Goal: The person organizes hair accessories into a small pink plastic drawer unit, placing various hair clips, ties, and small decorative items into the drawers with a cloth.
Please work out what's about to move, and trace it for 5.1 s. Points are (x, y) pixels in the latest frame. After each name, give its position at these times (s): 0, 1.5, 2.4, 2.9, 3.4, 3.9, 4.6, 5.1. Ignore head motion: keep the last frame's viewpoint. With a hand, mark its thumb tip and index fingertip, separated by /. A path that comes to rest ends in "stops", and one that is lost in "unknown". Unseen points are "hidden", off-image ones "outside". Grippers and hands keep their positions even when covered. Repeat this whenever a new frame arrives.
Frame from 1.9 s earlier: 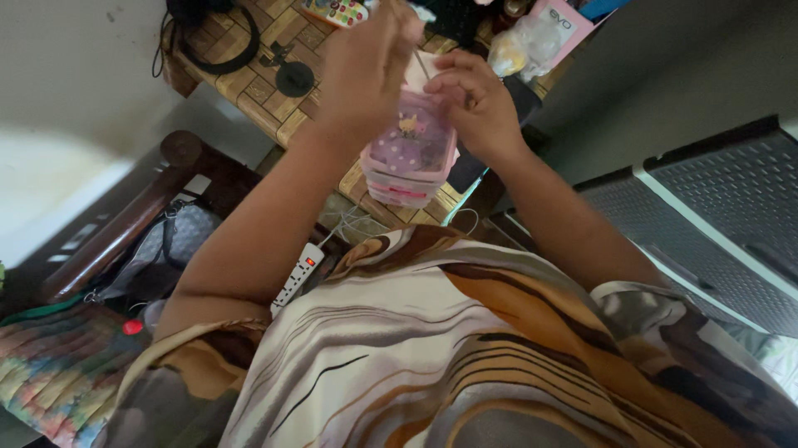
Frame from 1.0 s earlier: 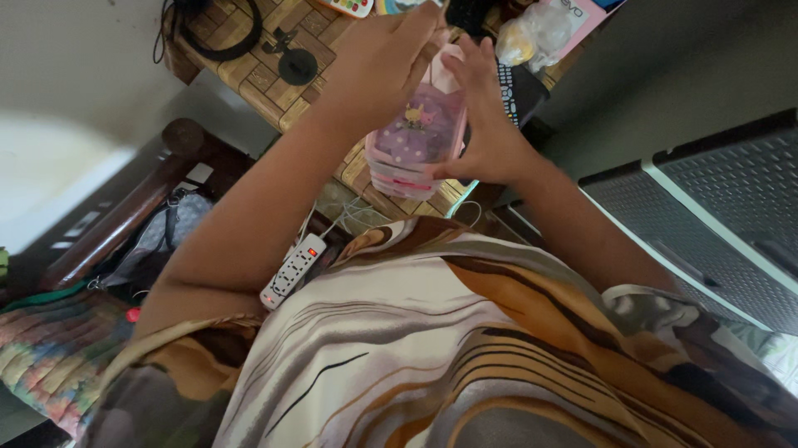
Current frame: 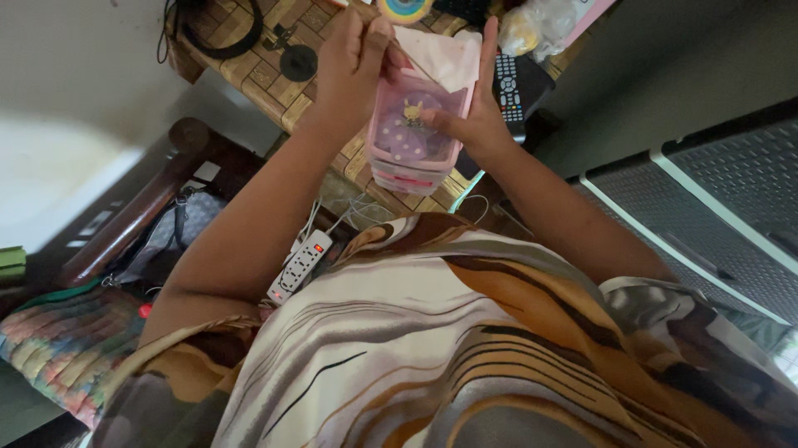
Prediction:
pink plastic drawer unit: (419, 123) (416, 124) (416, 124) (405, 125) stops
thin wooden stick: (418, 66) (415, 66) (419, 68) (421, 58) (442, 20) (391, 25) (410, 24) (377, 37)
white cloth: (441, 56) (441, 53) (447, 56) (442, 60) (448, 69) (431, 63) (433, 64) (424, 62)
left hand: (381, 20)/(382, 36) (387, 22)/(387, 28) (404, 25)/(400, 31) (421, 30)/(416, 40) (445, 64)/(443, 48) (389, 45)/(387, 42) (408, 49)/(405, 40) (388, 53)/(378, 47)
right hand: (427, 117)/(497, 29) (420, 172)/(478, 48) (432, 168)/(474, 68) (411, 163)/(467, 44) (415, 164)/(460, 51) (421, 168)/(471, 56) stops

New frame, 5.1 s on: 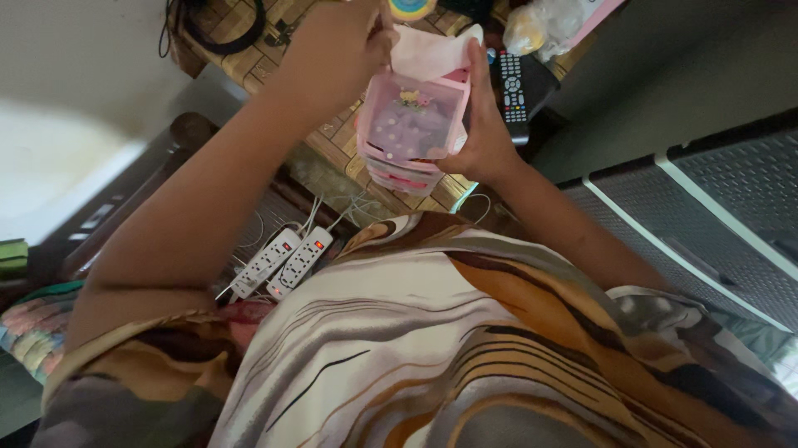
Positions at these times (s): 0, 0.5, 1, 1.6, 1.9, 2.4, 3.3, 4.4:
pink plastic drawer unit: (414, 121) (410, 140) (408, 135) (409, 125) (406, 124) (408, 120) (410, 113) (398, 93)
thin wooden stick: (385, 25) (454, 22) (453, 21) (383, 63) (376, 57) hidden hidden (345, 73)
white cloth: (431, 52) (468, 53) (466, 52) (426, 56) (420, 55) (418, 51) (434, 18) (395, 44)
left hand: (396, 41)/(386, 35) (451, 54)/(445, 34) (443, 70)/(441, 46) (389, 54)/(379, 31) (380, 44)/(369, 32) (343, 34)/(330, 34) (361, 114)/(378, 84) (329, 41)/(331, 39)
right hand: (427, 161)/(478, 44) (418, 164)/(465, 49) (423, 161)/(471, 48) (420, 155)/(475, 49) (419, 163)/(449, 54) (444, 83)/(446, 2) outside (384, 107)/(395, 54)

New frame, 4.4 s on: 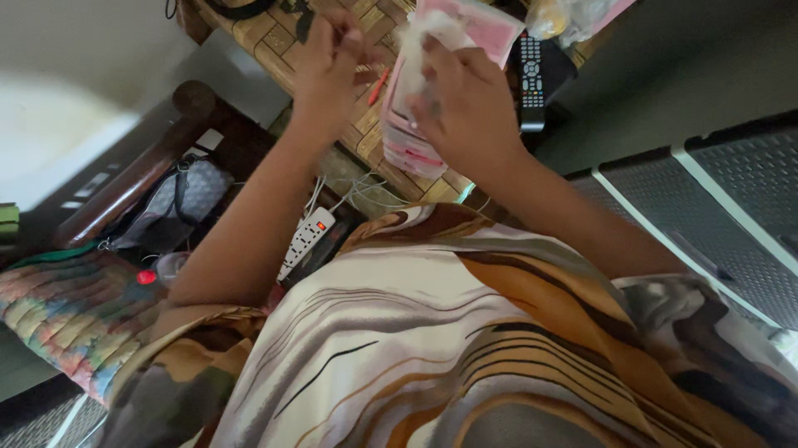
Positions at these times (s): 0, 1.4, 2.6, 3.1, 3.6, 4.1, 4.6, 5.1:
pink plastic drawer unit: (430, 90) (438, 72) (402, 50) stops
thin wooden stick: (372, 65) (381, 19) hidden outside outside hidden hidden hidden
white cloth: (430, 37) (395, 115) (566, 115) (637, 67) (633, 27) (606, 53) (593, 57) (590, 55)
left hand: (357, 31)/(359, 29) (393, 52)/(387, 53) (385, 96)/(391, 69) (575, 127)/(565, 68) (601, 46)/(618, 13) (589, 52)/(590, 35) (574, 58)/(574, 40) (568, 59)/(569, 41)
right hand: (414, 103)/(430, 48) (414, 138)/(398, 116) (632, 74)/(586, 67) (698, 21)/(675, 31) outside outside outside outside

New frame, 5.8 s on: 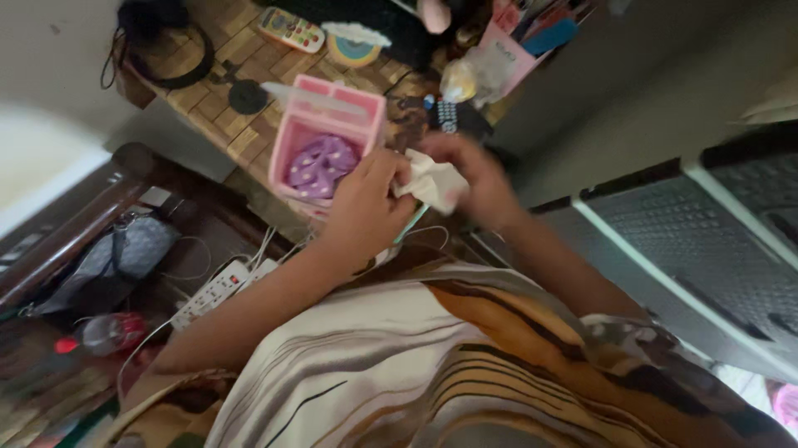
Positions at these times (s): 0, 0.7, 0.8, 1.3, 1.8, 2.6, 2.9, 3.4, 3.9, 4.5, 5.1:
pink plastic drawer unit: (324, 147) (324, 147) (324, 147) (324, 147) (324, 147) (333, 201) (334, 196) (295, 228) stops
white cloth: (433, 182) (415, 234) (415, 237) (403, 240) (423, 244) (402, 265) (409, 230) (399, 222) (385, 245) (383, 236) (386, 253)
purple polka-dot bow clip: (320, 165) (359, 173) (356, 169) (340, 186) (274, 165) (252, 203) stops
black hair tie: hidden hidden hidden hidden (257, 274) (257, 274) (257, 274) (257, 274) (263, 267) (269, 258) hidden
left hand: (412, 193)/(406, 171) (319, 207)/(309, 183) (304, 199)/(298, 179) (297, 206)/(312, 193) (252, 175)/(251, 169) (284, 200)/(249, 152) (306, 183)/(292, 118) (280, 191)/(231, 141) (314, 216)/(321, 207) (310, 218)/(299, 193) (332, 268)/(333, 265)
right hand: (448, 184)/(435, 146) (408, 237)/(410, 217) (408, 241)/(407, 222) (397, 245)/(397, 220) (416, 243)/(416, 224) (400, 262)/(398, 251) (389, 242)/(394, 228) (369, 239)/(386, 226) (376, 254)/(381, 240) (373, 257)/(367, 238) (367, 257)/(365, 253)

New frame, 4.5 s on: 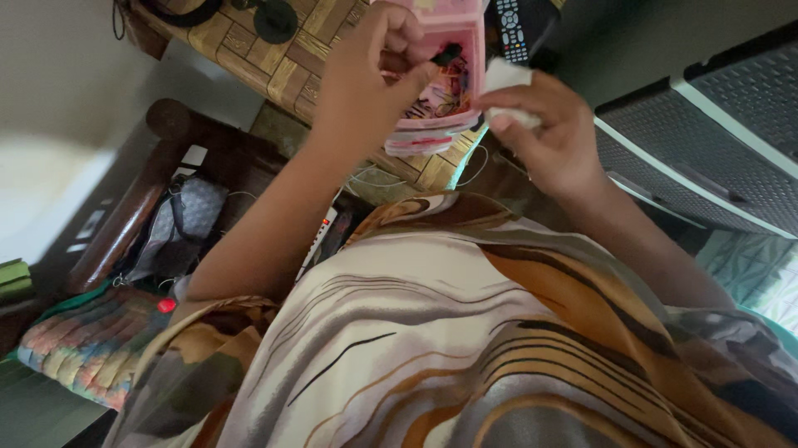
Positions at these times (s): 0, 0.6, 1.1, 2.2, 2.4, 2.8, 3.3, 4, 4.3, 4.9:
pink plastic drawer unit: (443, 72) (443, 72) (443, 72) hidden hidden hidden outside stops
white cloth: (509, 90) (504, 117) (523, 159) (455, 96) (454, 76) (468, 41) (461, 14) (446, 79) (434, 96) (449, 125)
small yellow hair elastic: hidden (476, 125) (519, 118) hidden hidden (415, 69) stops
left hand: (429, 71)/(418, 39) (461, 123)/(470, 112) (508, 132)/(514, 107) unknown
right hand: (498, 116)/(486, 97) (483, 123)/(478, 123) (512, 127)/(508, 117) (455, 94)/(452, 58) (454, 85)/(450, 49) (470, 42)/(467, 11) (468, 3)/outside (455, 52)/(439, 43) (435, 71)/(417, 65) (440, 114)/(435, 104)

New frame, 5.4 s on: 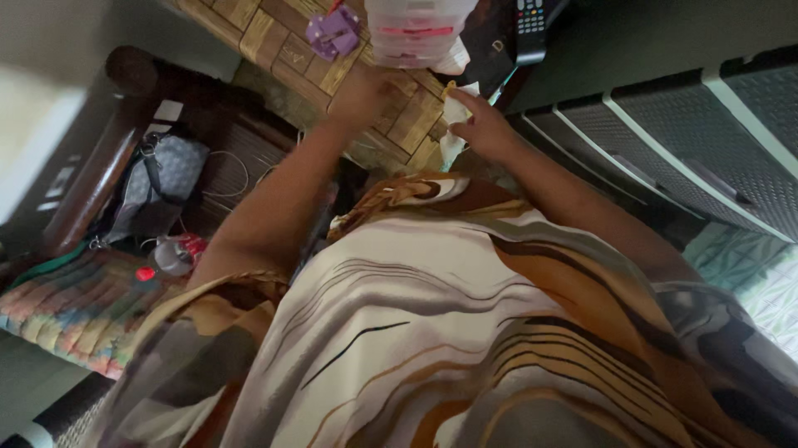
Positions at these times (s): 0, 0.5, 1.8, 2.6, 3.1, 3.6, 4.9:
white cloth: (456, 117) (458, 109) (474, 70) (474, 83) (500, 104) (499, 101) (470, 60)
bunch of colorful hair elastics: hidden hidden hidden hidden (436, 80) (441, 89) (430, 103)
left hand: (389, 95)/(400, 78) (391, 126)/(397, 118) unknown
right hand: (453, 131)/(452, 91) (453, 126)/(456, 80) (479, 89)/(473, 43) (485, 93)/(477, 53) (511, 107)/(506, 76) (508, 109)/(504, 75) (474, 70)/(468, 28)

